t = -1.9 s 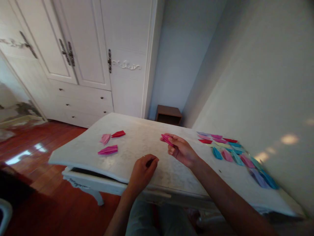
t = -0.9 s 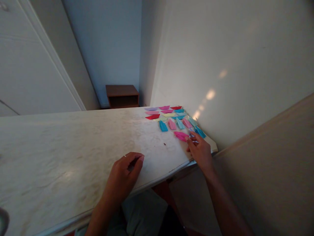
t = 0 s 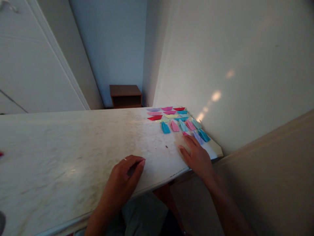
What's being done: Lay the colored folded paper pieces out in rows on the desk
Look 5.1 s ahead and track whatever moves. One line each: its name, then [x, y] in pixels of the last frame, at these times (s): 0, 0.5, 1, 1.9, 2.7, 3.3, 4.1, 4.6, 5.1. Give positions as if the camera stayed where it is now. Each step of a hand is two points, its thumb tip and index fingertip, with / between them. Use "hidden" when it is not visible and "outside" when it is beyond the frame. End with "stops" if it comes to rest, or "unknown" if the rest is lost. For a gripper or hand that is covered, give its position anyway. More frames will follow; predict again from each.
magenta paper plane: outside outside outside outside [160, 143] [178, 143] [179, 140] stops
left hand: [144, 162]/[145, 164] [86, 171]/[92, 170] outside outside [156, 136]/[157, 136] [175, 133]/[177, 133] [179, 148]/[178, 147] [178, 148]/[177, 147] [124, 171]/[126, 170]
right hand: [181, 146]/[182, 138] [133, 161]/[133, 157] [55, 211]/[57, 202] [54, 221]/[53, 212] [172, 165]/[166, 163] [185, 158]/[181, 156] [184, 157]/[179, 154] [184, 154]/[179, 150] [161, 153]/[157, 151]

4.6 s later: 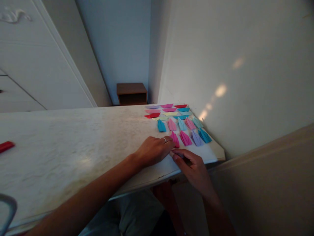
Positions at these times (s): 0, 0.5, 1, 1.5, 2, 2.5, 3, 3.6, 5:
red paper plane: [6, 146] [6, 146] [6, 146] [1, 152] [20, 145] [131, 136] [163, 140] stops
left hand: [170, 149]/[170, 148] [108, 169]/[111, 169] [36, 179]/[38, 185] [26, 183]/[29, 188] [24, 181]/[32, 186] [102, 166]/[103, 171] [122, 166]/[121, 172] [114, 171]/[115, 176] outside
right hand: [175, 156]/[171, 152] [146, 155]/[144, 152] [7, 147]/[4, 145] [11, 153]/[1, 148] [25, 154]/[22, 140] [130, 145]/[133, 133] [161, 147]/[166, 139] [146, 153]/[147, 152] [63, 188]/[78, 185]

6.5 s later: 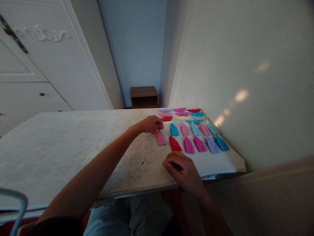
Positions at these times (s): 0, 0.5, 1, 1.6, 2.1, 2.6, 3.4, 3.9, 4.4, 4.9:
magenta paper plane: [199, 144] [199, 144] [199, 144] [199, 144] [199, 144] [199, 144] [199, 144] [199, 144] [199, 146] [194, 153]
light blue paper plane: [195, 129] [195, 129] [195, 129] [195, 129] [195, 129] [195, 129] [195, 129] [195, 129] [195, 129] [186, 132]
teal paper plane: [221, 143] [221, 143] [221, 143] [221, 143] [221, 143] [221, 143] [221, 143] [220, 145] [219, 147] [218, 149]
left hand: [162, 127]/[160, 130] [164, 146]/[163, 139] [159, 146]/[160, 139] [115, 157]/[114, 162] [112, 159]/[112, 163] [110, 159]/[110, 164] [109, 159]/[110, 164] [113, 162]/[113, 166] [176, 145]/[171, 135] [190, 150]/[187, 135]
right hand: [165, 163]/[166, 168] [163, 163]/[163, 167] [160, 157]/[160, 160] [128, 155]/[129, 158] [126, 161]/[129, 165] [126, 162]/[128, 165] [135, 163]/[136, 167] [199, 129]/[203, 123] [195, 136]/[196, 129] [189, 140]/[189, 130]

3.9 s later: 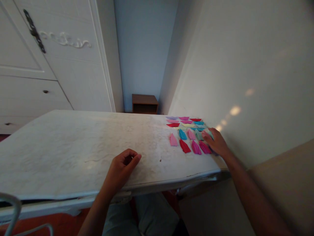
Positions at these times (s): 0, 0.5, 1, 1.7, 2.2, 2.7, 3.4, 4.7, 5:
magenta paper plane: [205, 147] [203, 148] [200, 153] [134, 161] [88, 143] [89, 141] [89, 141] [95, 140] [95, 144]
magenta paper plane: [196, 147] [196, 147] [194, 150] [126, 158] [78, 150] stops
red paper plane: [184, 146] [184, 144] hidden hidden hidden hidden hidden [47, 170] [47, 170]
light pink paper plane: [173, 140] [171, 140] [169, 139] [87, 152] [21, 166] [37, 160] stops
teal paper plane: [182, 134] [183, 134] [178, 134] [106, 139] [82, 142] [47, 147] [43, 147] [24, 157] [19, 158]
pink paper plane: [191, 134] [191, 134] [187, 135] hidden hidden hidden [45, 149] [22, 152] [22, 152]
light blue paper plane: [199, 136] [199, 136] [192, 136] [123, 143] [82, 129] stops
pale aqua paper plane: hidden hidden hidden hidden hidden [106, 127] hidden [97, 132] [97, 132]
teal paper plane: [220, 148] [220, 150] [219, 151] [152, 144] [133, 136] [115, 130] hidden hidden hidden
left hand: [141, 155]/[137, 161] [190, 144]/[183, 136] [197, 151]/[193, 138] [123, 153]/[120, 138] [62, 145]/[60, 142] [58, 142]/[55, 135] [42, 142]/[39, 139] [37, 140]/[29, 136] [30, 141]/[26, 138]
right hand: [203, 134]/[205, 130] [199, 140]/[199, 135] [194, 143]/[194, 135] [126, 150]/[127, 140] [94, 132]/[99, 133] [112, 122]/[115, 123] [105, 131]/[107, 126] [100, 142]/[95, 138] [101, 141]/[96, 141]

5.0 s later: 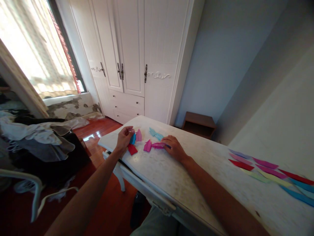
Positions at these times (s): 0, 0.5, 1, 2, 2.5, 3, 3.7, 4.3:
teal paper plane: [133, 138] [133, 140] [140, 138] [134, 132] [143, 133] stops
pink paper plane: [139, 136] [139, 136] [144, 141] [169, 143] stops
red paper boat: [241, 165] [241, 165] [241, 165] [241, 165] [241, 165] [220, 165] [210, 169] hidden
red paper boat: [296, 178] [296, 178] [296, 178] [296, 178] [296, 178] [296, 178] [289, 172] [234, 164]
lavender paper boat: [240, 155] [240, 155] [240, 155] [240, 155] [240, 155] [215, 155] [184, 156] [176, 159]
pink paper boat: [241, 159] [241, 159] [241, 159] [241, 159] [241, 159] [216, 160] hidden hidden
magenta paper boat: [265, 164] [265, 164] [265, 164] [265, 164] [252, 160] [237, 157] [205, 150] [201, 155]
magenta paper boat: [271, 172] [271, 172] [271, 172] [271, 172] [259, 169] [246, 166] [211, 157] [207, 161]
yellow paper boat: [275, 179] [275, 179] [275, 179] [275, 179] [266, 177] [255, 176] [219, 167] [219, 167]
pale green paper boat: [257, 176] [257, 176] [257, 176] [257, 176] hidden hidden [217, 176] [205, 176]
teal paper boat: [303, 187] [303, 187] [303, 187] [303, 187] [303, 187] [303, 187] [292, 180] [240, 175]
teal paper boat: [298, 196] [298, 196] [298, 196] [298, 196] [298, 196] [298, 196] [294, 193] [243, 193]
left hand: [135, 131]/[132, 128] [136, 130]/[133, 129] [141, 135]/[142, 132] [132, 130]/[128, 128] [142, 140]/[139, 136] [165, 147]/[162, 138] [220, 182]/[211, 157] [206, 185]/[207, 166]
right hand: [163, 146]/[160, 144] [171, 134]/[170, 136] [170, 137]/[170, 136] [176, 135]/[174, 133] [240, 156]/[243, 151] [215, 167]/[215, 156] [282, 171]/[291, 167] [233, 173]/[231, 162]

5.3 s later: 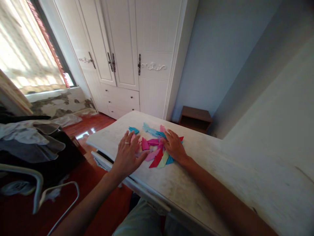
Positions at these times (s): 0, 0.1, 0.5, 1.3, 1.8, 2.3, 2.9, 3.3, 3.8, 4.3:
red paper boat: [157, 159] [157, 159] [157, 159] [157, 159] [157, 159] [156, 156] [153, 152] [152, 144] [152, 150] [152, 156]
red paper boat: [181, 139] [180, 137] [171, 132] stops
pale green paper boat: [163, 160] [163, 160] [163, 160] [163, 160] [163, 160] [162, 159] hidden hidden hidden [157, 153]
teal paper boat: [170, 160] [169, 157] [165, 153] [165, 153] [165, 153] [167, 155] [171, 154] [173, 154] stops
left hand: [147, 151]/[140, 137] [147, 149]/[137, 135] [153, 152]/[144, 135] [143, 133]/[141, 130] [150, 127]/[147, 122] [163, 152]/[162, 137] [155, 156]/[154, 145] [155, 146]/[155, 136] [162, 134]/[159, 129] [156, 163]/[154, 148]
right hand: [162, 139]/[163, 132] [159, 138]/[162, 130] [151, 137]/[153, 130] [157, 134]/[158, 127] [167, 128]/[165, 127] [164, 146]/[160, 138] [173, 154]/[172, 148] [171, 147]/[170, 143] [172, 180]/[166, 154] [174, 150]/[173, 139]

